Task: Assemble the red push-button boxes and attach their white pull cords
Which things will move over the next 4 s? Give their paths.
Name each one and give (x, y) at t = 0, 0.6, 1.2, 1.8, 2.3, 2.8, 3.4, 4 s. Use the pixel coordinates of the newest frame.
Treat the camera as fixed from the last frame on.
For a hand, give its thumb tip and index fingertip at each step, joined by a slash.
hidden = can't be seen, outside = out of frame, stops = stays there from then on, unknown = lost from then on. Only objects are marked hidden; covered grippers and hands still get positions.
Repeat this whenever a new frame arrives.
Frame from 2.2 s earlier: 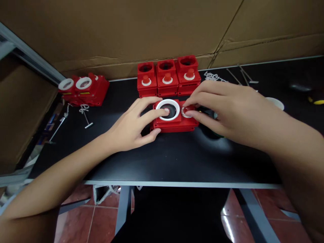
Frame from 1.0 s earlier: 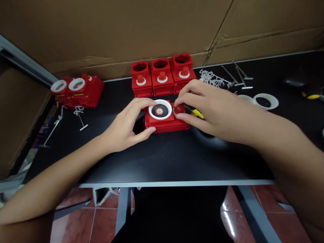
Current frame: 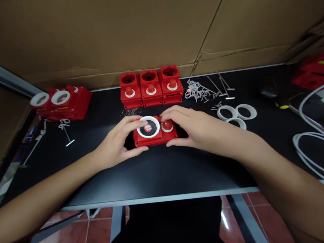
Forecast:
left hand: (146, 147)/(146, 124) (145, 148)/(137, 113) (141, 144)/(136, 116) (140, 143)/(134, 114) (141, 142)/(133, 116) (142, 143)/(134, 116) stops
right hand: (167, 144)/(162, 128) (220, 73)/(220, 77) (215, 100)/(209, 102) (212, 104)/(210, 107) (201, 104)/(199, 105) (173, 138)/(174, 138) (173, 139)/(175, 143) (197, 137)/(198, 129)

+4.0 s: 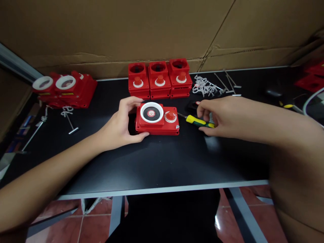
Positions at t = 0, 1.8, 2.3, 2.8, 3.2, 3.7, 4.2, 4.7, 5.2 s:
red push-button box with white ring: (157, 119) (158, 124) stops
green and yellow screwdriver: (199, 122) (230, 94) (218, 92) (215, 97) (227, 100) (220, 95) (217, 92) (218, 96) (224, 92)
small silver screw: (177, 127) (178, 133) stops
left hand: (147, 136)/(143, 104) (147, 138)/(147, 109) (143, 140)/(145, 105) (144, 139)/(146, 110) stops
right hand: (202, 132)/(203, 123) (220, 110)/(223, 87) (194, 127)/(187, 104) (183, 134)/(188, 114) (177, 133)/(200, 115) (198, 130)/(193, 103) (192, 133)/(194, 112) (184, 131)/(192, 114) (197, 125)/(202, 120)

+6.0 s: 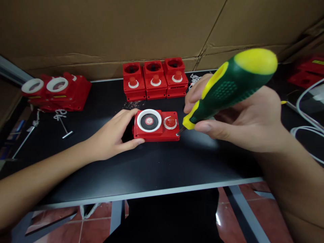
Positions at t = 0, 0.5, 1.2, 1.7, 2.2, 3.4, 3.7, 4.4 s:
green and yellow screwdriver: (216, 95) (217, 93) (213, 103) (210, 91) (228, 102) (221, 96) (226, 97) (226, 98)
right hand: (189, 137)/(195, 106) (194, 131)/(189, 104) (187, 138)/(183, 123) (188, 128)/(182, 111) (193, 143)/(187, 122) (189, 135)/(194, 109) (201, 139)/(199, 108) (183, 139)/(204, 109)

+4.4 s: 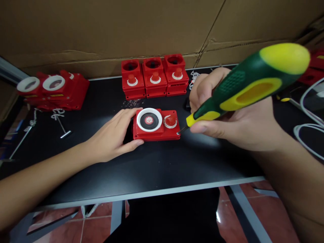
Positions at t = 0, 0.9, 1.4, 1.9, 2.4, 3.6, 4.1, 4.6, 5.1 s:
green and yellow screwdriver: (230, 95) (219, 92) (220, 90) (222, 91) (218, 93) (221, 94) (222, 96) (225, 101) (224, 95)
right hand: (184, 139)/(206, 107) (189, 136)/(192, 114) (186, 137)/(189, 107) (194, 134)/(191, 115) (182, 138)/(184, 124) (186, 138)/(186, 121) (192, 134)/(187, 126) (179, 140)/(184, 121) (194, 132)/(189, 126)

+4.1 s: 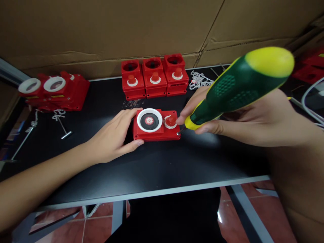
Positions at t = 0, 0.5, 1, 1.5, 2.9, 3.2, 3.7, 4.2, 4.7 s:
right hand: (192, 134)/(187, 125) (179, 140)/(184, 121) (194, 132)/(189, 126) (187, 136)/(199, 122) (184, 138)/(192, 119) (182, 145)/(194, 117) (192, 131)/(190, 135) (180, 137)/(191, 123) (184, 142)/(188, 121)

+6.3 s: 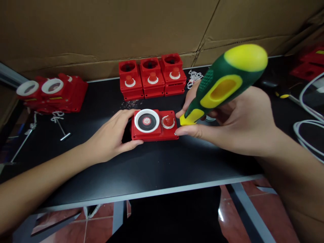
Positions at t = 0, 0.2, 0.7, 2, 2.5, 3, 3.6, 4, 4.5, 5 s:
red push-button box with white ring: (154, 126) (154, 128) (153, 128) (152, 130) (153, 131) (152, 131) (153, 133) (153, 134) (153, 133) (155, 136)
green and yellow screwdriver: (210, 92) (209, 90) (232, 72) (224, 85) (219, 88) (214, 91) (186, 126) (202, 122) (207, 114) (242, 66)
small silver screw: hidden hidden hidden hidden hidden hidden (172, 117) (178, 114) (173, 122) (173, 122)
left hand: (143, 142)/(140, 114) (144, 147)/(139, 118) (144, 148)/(136, 122) (139, 143)/(141, 120) (142, 146)/(141, 119) (142, 146)/(142, 119) (142, 147)/(143, 123) (143, 147)/(144, 122) (144, 148)/(145, 121) (145, 151)/(146, 122)
right hand: (168, 139)/(186, 113) (168, 138)/(187, 111) (176, 133)/(194, 104) (221, 94)/(224, 94) (219, 95)/(219, 95) (215, 95)/(214, 95) (187, 112)/(176, 118) (194, 109)/(177, 119) (188, 106)/(174, 110) (194, 91)/(202, 76)

